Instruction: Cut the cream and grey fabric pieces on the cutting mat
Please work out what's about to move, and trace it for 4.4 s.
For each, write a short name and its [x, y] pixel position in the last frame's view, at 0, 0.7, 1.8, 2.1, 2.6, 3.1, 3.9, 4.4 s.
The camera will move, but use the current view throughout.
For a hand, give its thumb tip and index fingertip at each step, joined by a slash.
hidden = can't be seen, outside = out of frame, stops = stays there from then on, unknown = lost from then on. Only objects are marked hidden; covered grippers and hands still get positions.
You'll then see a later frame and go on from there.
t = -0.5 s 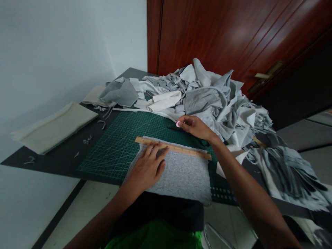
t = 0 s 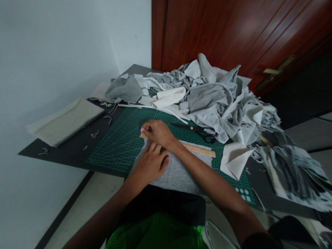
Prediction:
pink tailor's chalk: [143, 130] [145, 131] [154, 133] [159, 135] [164, 136] [169, 138] [175, 138] [176, 138]
right hand: [143, 130]/[142, 131] [146, 130]/[145, 132] [155, 135]/[154, 135] [160, 136]/[158, 136] [164, 137]/[164, 138] [169, 138]/[168, 139] [176, 140]/[175, 140] [177, 140]/[174, 139]

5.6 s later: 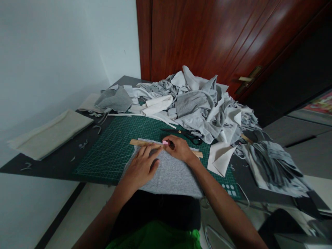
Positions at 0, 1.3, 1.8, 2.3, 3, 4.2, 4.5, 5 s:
pink tailor's chalk: [165, 143] [169, 145] [174, 146] [178, 146] [182, 147] [188, 148] [189, 148] [195, 149]
right hand: [166, 146]/[163, 143] [170, 145]/[168, 146] [174, 146]/[173, 147] [178, 147]/[177, 148] [182, 147]/[181, 149] [188, 148]/[187, 149] [189, 149]/[189, 150] [195, 150]/[194, 151]

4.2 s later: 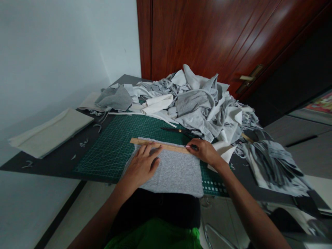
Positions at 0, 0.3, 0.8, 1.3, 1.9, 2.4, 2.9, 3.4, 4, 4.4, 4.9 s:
pink tailor's chalk: [188, 147] [189, 147] [195, 148] [200, 149] [204, 150] [205, 142] hidden hidden hidden [208, 148] [208, 148]
black scissors: [186, 133] [186, 133] [186, 133] [186, 133] [186, 133] [186, 133] [186, 133] [188, 134] [204, 136] [220, 143] hidden
grey rectangular fabric piece: [164, 168] [164, 168] [164, 168] [164, 168] [164, 168] [164, 168] [161, 168] [147, 166] [143, 165] stops
wooden ruler: [167, 147] [167, 147] [167, 147] [167, 147] [167, 147] [167, 147] [164, 147] [153, 148] [148, 148] stops
left hand: [159, 159]/[162, 148] [158, 159]/[163, 148] [159, 159]/[162, 148] [159, 159]/[162, 148] [159, 159]/[163, 148] [159, 160]/[163, 148] [155, 161]/[160, 148] [140, 161]/[148, 148] [138, 159]/[144, 149] [162, 151]/[164, 147] [185, 152]/[184, 153]
right hand: [188, 147]/[187, 148] [190, 148]/[189, 149] [195, 149]/[194, 150] [200, 150]/[199, 151] [205, 150]/[204, 150] [206, 139]/[204, 135] [197, 139]/[192, 133] [197, 142]/[192, 137] [208, 150]/[211, 145] [242, 159]/[221, 165] unknown

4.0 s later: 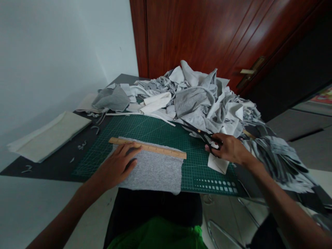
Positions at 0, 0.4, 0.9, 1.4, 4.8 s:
black scissors: [203, 135] [219, 143] hidden hidden [209, 160]
left hand: [137, 160]/[143, 149] [161, 152]/[163, 147] [184, 151]/[184, 152] [184, 150]/[183, 153] [188, 150]/[186, 153]
right hand: [208, 148]/[211, 144] [243, 158]/[222, 164] unknown

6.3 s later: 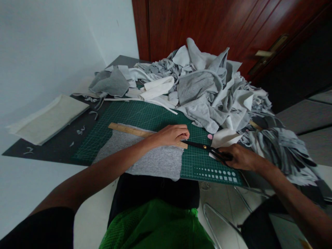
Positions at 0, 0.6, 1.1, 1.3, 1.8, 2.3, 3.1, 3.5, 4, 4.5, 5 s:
black scissors: [209, 149] [206, 148] [203, 146] [203, 146] [203, 147] [202, 145] [199, 145] stops
left hand: [188, 137]/[186, 140] [189, 138]/[187, 140] [189, 137]/[186, 140] [189, 136]/[186, 139] [189, 134]/[187, 137] [188, 131]/[185, 134] stops
right hand: [224, 161]/[221, 161] [216, 159]/[220, 160] [218, 158]/[216, 157] [219, 158]/[215, 157] [218, 157]/[216, 158] [215, 157]/[218, 157] [211, 156]/[213, 156] stops

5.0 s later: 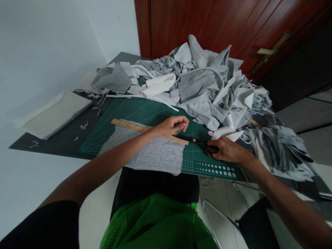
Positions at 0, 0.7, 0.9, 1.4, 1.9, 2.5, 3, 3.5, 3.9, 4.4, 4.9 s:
black scissors: [199, 142] [199, 142] [198, 141] [195, 141] [193, 140] [193, 140] [193, 140] [193, 140] [193, 140] [191, 139] [188, 138]
left hand: [188, 125]/[186, 129] [185, 120]/[182, 123] [185, 120]/[182, 123] [185, 120]/[182, 123] [185, 120]/[182, 122] [184, 117]/[181, 120] [183, 115]/[180, 117] stops
right hand: [213, 153]/[212, 154] [210, 153]/[212, 153] [208, 151]/[212, 152] [204, 151]/[208, 151] [207, 151]/[206, 149] [209, 151]/[206, 149] [208, 151]/[207, 150] [208, 151]/[207, 151] [208, 151]/[207, 151] [202, 149]/[205, 149] [199, 149]/[202, 148]

